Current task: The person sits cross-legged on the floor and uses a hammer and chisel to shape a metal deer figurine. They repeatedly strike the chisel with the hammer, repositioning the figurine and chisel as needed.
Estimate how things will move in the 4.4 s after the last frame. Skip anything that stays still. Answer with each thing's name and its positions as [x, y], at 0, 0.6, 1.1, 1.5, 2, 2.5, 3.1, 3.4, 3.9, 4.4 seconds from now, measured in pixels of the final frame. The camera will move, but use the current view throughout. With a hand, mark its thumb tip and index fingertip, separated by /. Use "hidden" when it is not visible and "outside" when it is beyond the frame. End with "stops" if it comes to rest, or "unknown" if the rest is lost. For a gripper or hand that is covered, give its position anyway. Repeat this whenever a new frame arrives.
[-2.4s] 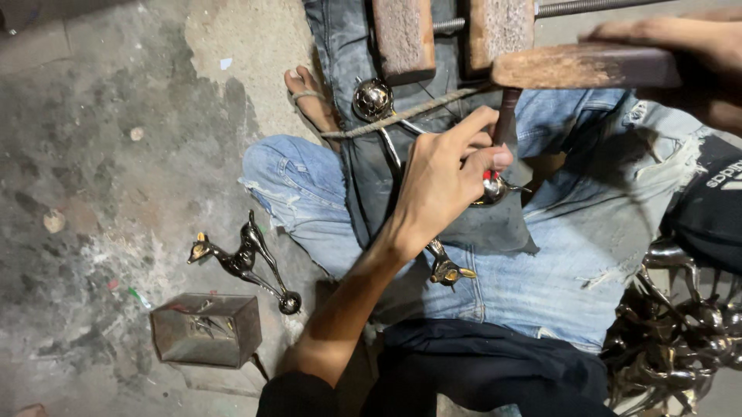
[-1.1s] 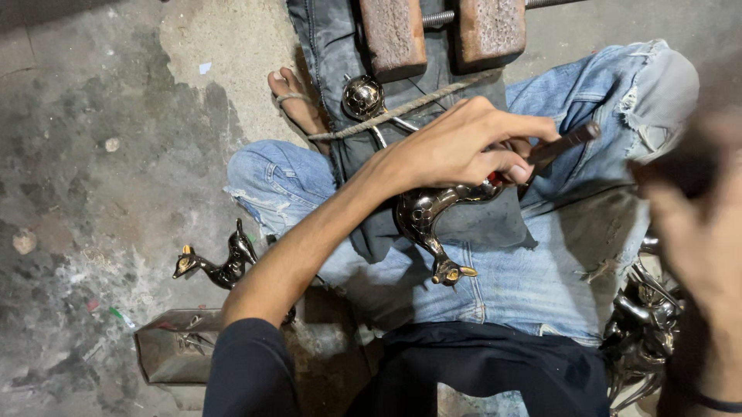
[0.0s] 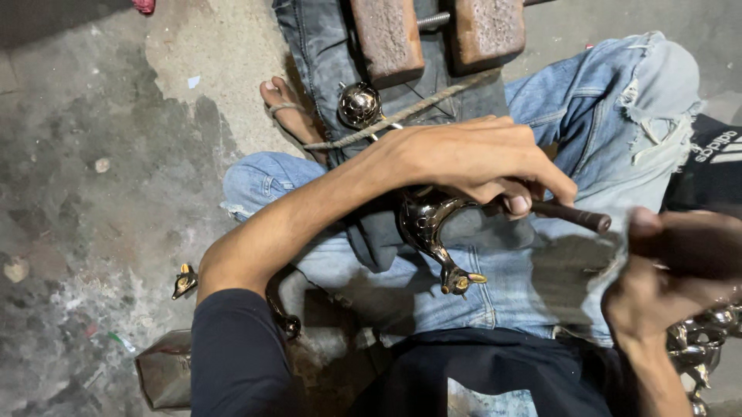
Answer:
wooden block mallet: [690, 243] [669, 219] [703, 203] [702, 174] [695, 122] [719, 31] [629, 52] [693, 13] [691, 23] [683, 72]
red-tipped metal chisel: [559, 212] [571, 159] [572, 167] [565, 162] [542, 135] [527, 129] [476, 144] [476, 143] [494, 148] [522, 152]
left hand: [523, 208]/[562, 204] [540, 183]/[581, 150] [536, 180]/[563, 171] [538, 174]/[562, 168] [516, 155]/[541, 123] [509, 148]/[521, 126] [489, 163]/[481, 151] [481, 164]/[477, 154] [490, 163]/[491, 153] [504, 174]/[512, 146]
right hand: [656, 235]/[693, 226] [606, 217]/[637, 201] [671, 187]/[693, 181] [666, 172]/[670, 160] [655, 128]/[660, 132] [651, 88]/[654, 36] [619, 116]/[631, 68] [603, 95]/[598, 39] [607, 95]/[599, 35] [655, 140]/[660, 76]

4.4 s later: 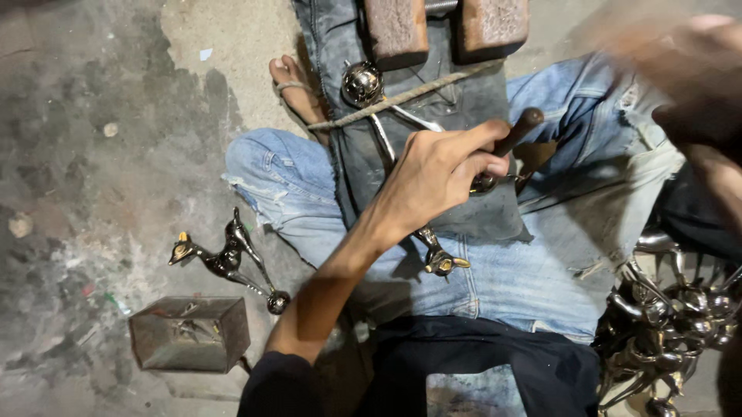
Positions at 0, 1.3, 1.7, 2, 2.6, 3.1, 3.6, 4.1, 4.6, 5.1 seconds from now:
wooden block mallet: [678, 75] [705, 240] [631, 222] [669, 201] [620, 111] [681, 31] [591, 12] [647, 47] [690, 133] [684, 137]
red-tipped metal chisel: [512, 139] [528, 201] [533, 214] [521, 174] [484, 139] [482, 142] [475, 146] [446, 121] [516, 125] [527, 145]
left hand: [494, 160]/[503, 132] [487, 185]/[543, 190] [479, 196]/[542, 200] [505, 167]/[538, 168] [465, 155]/[484, 124] [464, 155]/[476, 131] [465, 160]/[473, 139] [459, 140]/[457, 125] [496, 146]/[517, 121] [500, 158]/[529, 137]
right hand: [646, 141]/[656, 78] [681, 199]/[712, 206] [619, 213]/[634, 208] [608, 219]/[656, 190] [620, 149]/[638, 110] [647, 106]/[634, 33] [637, 88]/[602, 35] [623, 106]/[624, 60] [616, 153]/[642, 143] [629, 147]/[635, 138]

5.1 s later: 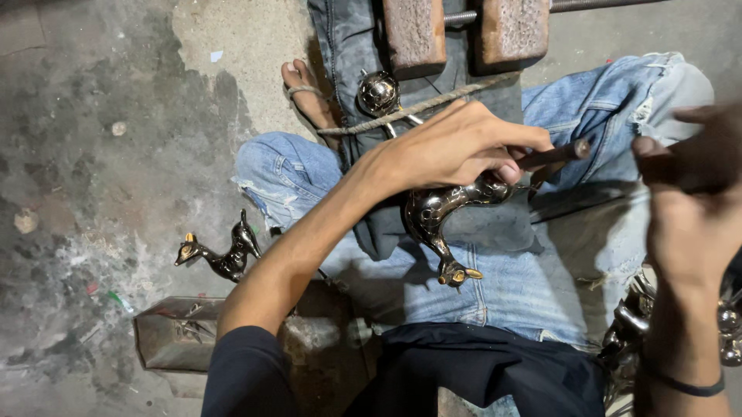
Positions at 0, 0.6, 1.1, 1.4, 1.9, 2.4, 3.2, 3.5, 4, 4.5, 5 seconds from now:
wooden block mallet: [701, 156] [697, 150] [610, 41] [474, 64] [467, 31] outside [653, 73] [731, 103] [677, 119] [518, 265] [518, 265]
red-tipped metal chisel: [543, 159] [500, 133] [455, 134] [457, 137] [470, 126] [481, 125] [516, 135] [518, 143] [465, 129] [472, 162] [479, 196]
slim pointed steel tool: hidden hidden hidden hidden hidden hidden hidden hidden hidden [593, 154] [583, 191]
left hand: [514, 171]/[545, 150] [498, 142]/[519, 118] [474, 145]/[461, 132] [476, 146]/[464, 142] [485, 145]/[474, 130] [488, 147]/[483, 125] [495, 152]/[515, 129] [493, 155]/[525, 138] [478, 151]/[479, 126] [553, 184]/[601, 141] [486, 181]/[489, 165]
right hand: [645, 164]/[652, 155] [670, 139]/[691, 122] [590, 98]/[626, 50] [575, 55]/[537, 31] [545, 41]/outside [549, 11]/outside [654, 113]/[663, 92] [663, 131]/[675, 97] [618, 161]/[709, 108] [555, 168]/[566, 153] [547, 192]/[607, 186]

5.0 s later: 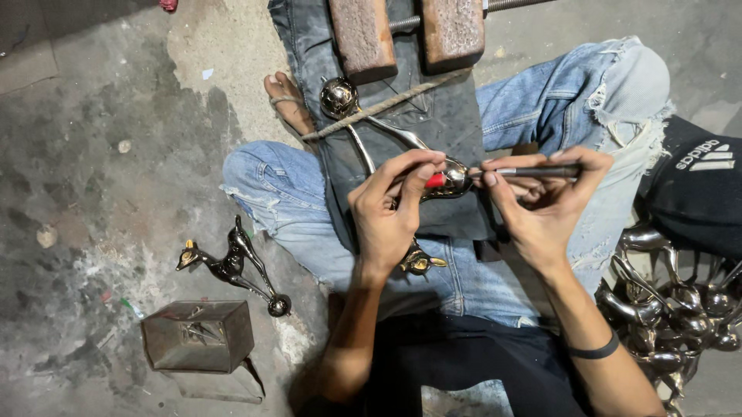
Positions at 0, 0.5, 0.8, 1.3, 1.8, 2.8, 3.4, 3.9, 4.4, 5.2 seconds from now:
red-tipped metal chisel: [423, 180] [421, 181] [421, 181] [420, 180] [364, 197] [366, 202] [304, 198] [317, 211] [340, 199] [321, 219]
shiny metal deer figurine on a ball: [427, 188] [427, 188] [427, 188] [427, 188] [427, 188] [446, 152] [434, 191] stops
slim pointed steel tool: [531, 171] [520, 178] [519, 180] [519, 187] [470, 225] hidden hidden hidden hidden hidden
left hand: [429, 166]/[430, 150] [427, 165]/[428, 150] [428, 163]/[429, 148] [424, 163]/[427, 147] [361, 184]/[359, 171] [389, 182]/[360, 139] [319, 166]/[310, 145] [313, 189]/[312, 179] [338, 181]/[336, 168] [306, 207]/[315, 201]
right hand: [499, 175]/[552, 164] [495, 179]/[549, 180] [491, 180]/[550, 176] [486, 187]/[546, 185] [456, 260]/[442, 231] [584, 107]/[559, 106] [567, 184]/[560, 176] [523, 197]/[502, 167] [510, 165]/[514, 149] [639, 144]/[659, 131]

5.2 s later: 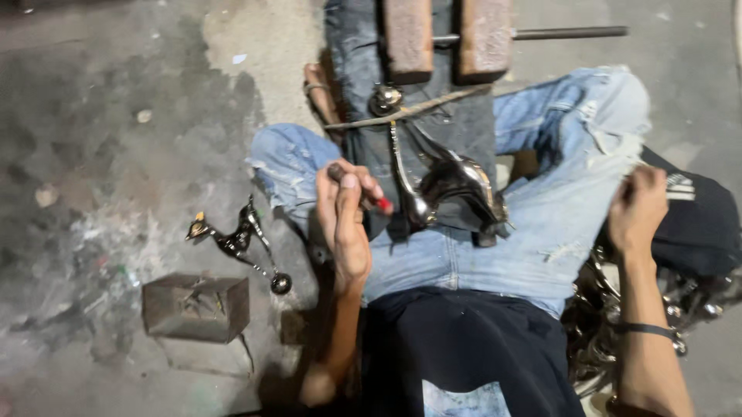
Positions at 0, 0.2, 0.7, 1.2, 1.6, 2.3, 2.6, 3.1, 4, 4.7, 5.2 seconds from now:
red-tipped metal chisel: [359, 189] [363, 213] [377, 211] [389, 201] [387, 197] [387, 192] [390, 193] [385, 202] [376, 199] [371, 207] [351, 219]
shiny metal deer figurine on a ball: [446, 180] [446, 180] [446, 180] [446, 180] [446, 180] [446, 180] [446, 180] [447, 184] [423, 194] [415, 186] [411, 187]
black Adidas cap: [686, 220] [686, 220] [686, 220] [686, 220] [686, 220] [677, 212] [719, 293] [696, 364] stops
metal divider compass: hidden hidden hidden hidden hidden hidden hidden [589, 207] [477, 216] [481, 199] [431, 211]
left hand: [349, 177]/[356, 173] [354, 193]/[366, 190] [385, 191]/[376, 200] [398, 181]/[392, 194] [406, 179]/[396, 188] [408, 176]/[398, 185] [410, 175]/[399, 185] [444, 215]/[385, 183] [407, 225]/[370, 158] [404, 214]/[365, 171] [403, 219]/[359, 188]
right hand: [613, 163]/[629, 154] [566, 184]/[573, 168] [577, 195]/[584, 180] [571, 208]/[580, 186] [650, 204]/[636, 193] [711, 199]/[715, 224] [714, 241]/[720, 259] [549, 219]/[567, 205] [449, 232]/[480, 218] [443, 211]/[487, 202] [435, 224]/[433, 200]

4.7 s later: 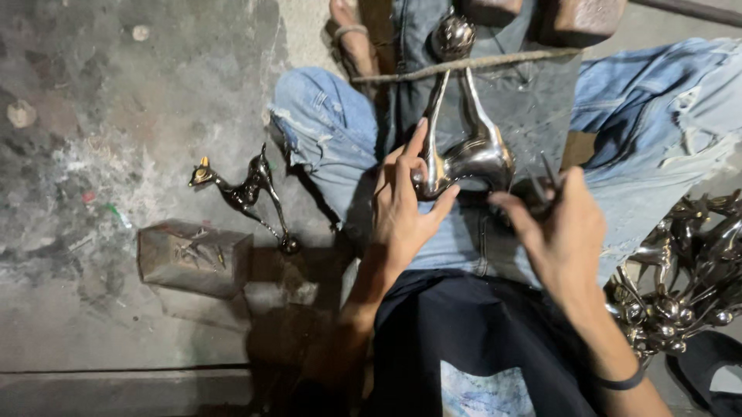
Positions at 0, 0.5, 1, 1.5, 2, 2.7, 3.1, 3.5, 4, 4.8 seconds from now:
red-tipped metal chisel: [417, 180] [393, 190] [395, 190] [399, 190] [398, 192] [398, 190] [394, 190] [390, 188] [388, 190] [395, 180]
metal divider compass: [545, 185] [487, 192] [495, 192] [481, 183] [474, 176] [472, 174] [467, 163] [457, 174] [468, 162] [475, 175]
left hand: [452, 192]/[419, 136] [453, 197]/[408, 155] [453, 193]/[408, 160] [447, 187]/[409, 154] [446, 186]/[409, 160] [446, 188]/[407, 154] [445, 203]/[410, 167] [442, 197]/[398, 185] [443, 199]/[403, 182] [448, 181]/[408, 159]
right hand: [496, 193]/[552, 190] [491, 208]/[490, 180] [487, 202]/[488, 178] [474, 197]/[480, 168] [468, 189]/[473, 160] [465, 187]/[465, 144] [480, 167]/[480, 149] [501, 160]/[495, 169] [469, 168]/[476, 155] [477, 187]/[474, 149]

